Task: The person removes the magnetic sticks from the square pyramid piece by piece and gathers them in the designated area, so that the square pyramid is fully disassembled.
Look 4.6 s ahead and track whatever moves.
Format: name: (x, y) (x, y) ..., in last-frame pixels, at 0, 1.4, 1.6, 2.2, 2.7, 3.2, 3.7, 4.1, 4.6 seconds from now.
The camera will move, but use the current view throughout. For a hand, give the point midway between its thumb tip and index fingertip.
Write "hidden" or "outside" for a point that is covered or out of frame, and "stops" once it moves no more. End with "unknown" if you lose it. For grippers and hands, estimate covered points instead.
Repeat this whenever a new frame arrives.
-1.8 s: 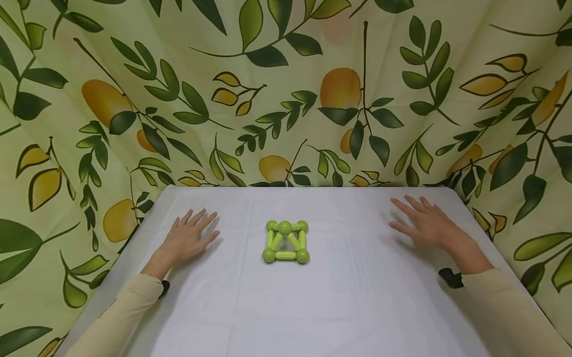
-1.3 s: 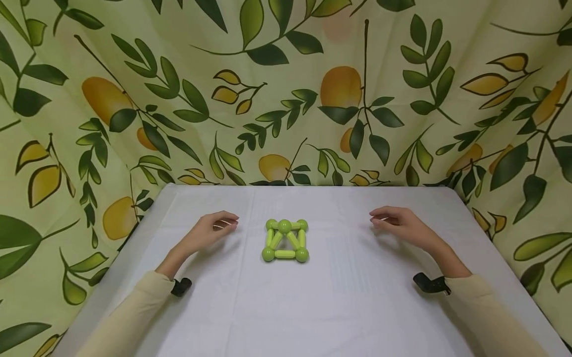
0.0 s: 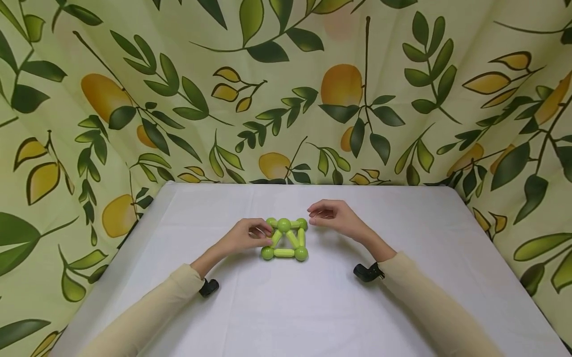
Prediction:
green magnetic ball: (283, 225) (284, 225) (284, 224) (283, 224) (283, 224) (283, 224) (283, 222) (294, 205) (314, 199)
right hand: (313, 218) (284, 229) (284, 229) (283, 229) (283, 228) (282, 229) (281, 226) (294, 209) (316, 201)

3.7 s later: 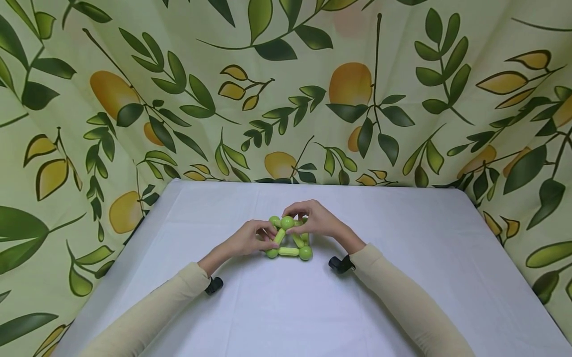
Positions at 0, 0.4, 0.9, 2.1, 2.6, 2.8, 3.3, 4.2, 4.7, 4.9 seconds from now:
green magnetic ball: (288, 222) (300, 206) (320, 199) (331, 197) stops
right hand: (286, 226) (300, 209) (322, 202) (333, 197) (335, 196) (339, 194) (342, 195) (308, 219) (299, 224) (298, 227)

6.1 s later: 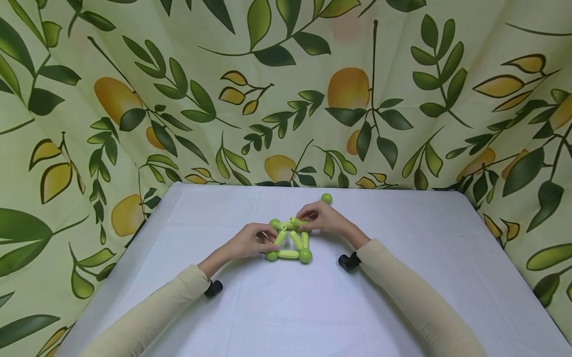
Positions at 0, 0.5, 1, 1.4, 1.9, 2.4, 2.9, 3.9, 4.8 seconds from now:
light green magnetic stick: (297, 222) (296, 223) (298, 214) (311, 214) (331, 213) (352, 210) (359, 203) stops
right hand: (299, 227) (299, 227) (302, 220) (316, 220) (337, 220) (357, 216) (368, 208) stops

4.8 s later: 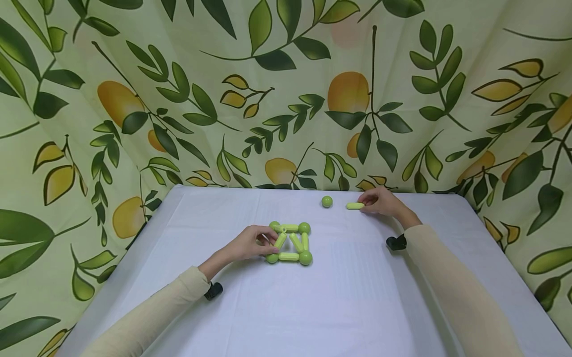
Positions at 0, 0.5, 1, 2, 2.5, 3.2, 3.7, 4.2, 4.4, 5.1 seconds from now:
right hand: (365, 208) (368, 204) (368, 202) (349, 226) (334, 234) (308, 242) (301, 249) (300, 249) (300, 249) (304, 244)

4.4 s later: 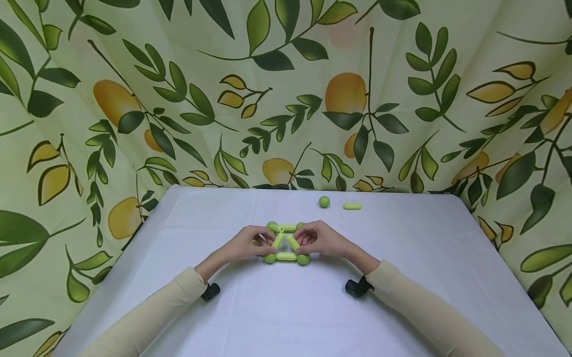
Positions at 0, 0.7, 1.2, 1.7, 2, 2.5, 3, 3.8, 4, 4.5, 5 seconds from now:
light green magnetic stick: (292, 242) (298, 237) (313, 232) (340, 229) (352, 228) (364, 224) (374, 219) (381, 210) stops
right hand: (297, 249) (302, 243) (318, 238) (344, 234) (356, 233) (370, 228) (380, 222) (387, 212) stops

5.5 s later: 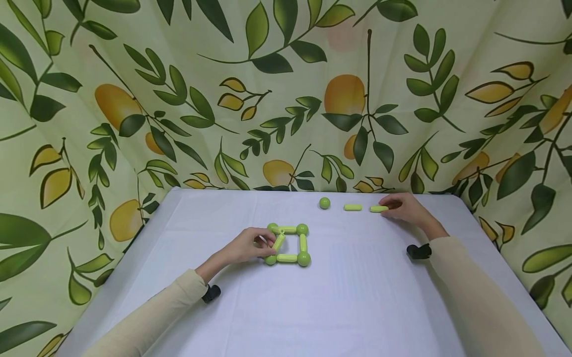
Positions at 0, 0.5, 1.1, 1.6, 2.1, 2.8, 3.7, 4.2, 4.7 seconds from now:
right hand: (385, 210) (391, 206) (382, 209) (358, 215) (333, 220) (300, 225) (282, 230) stops

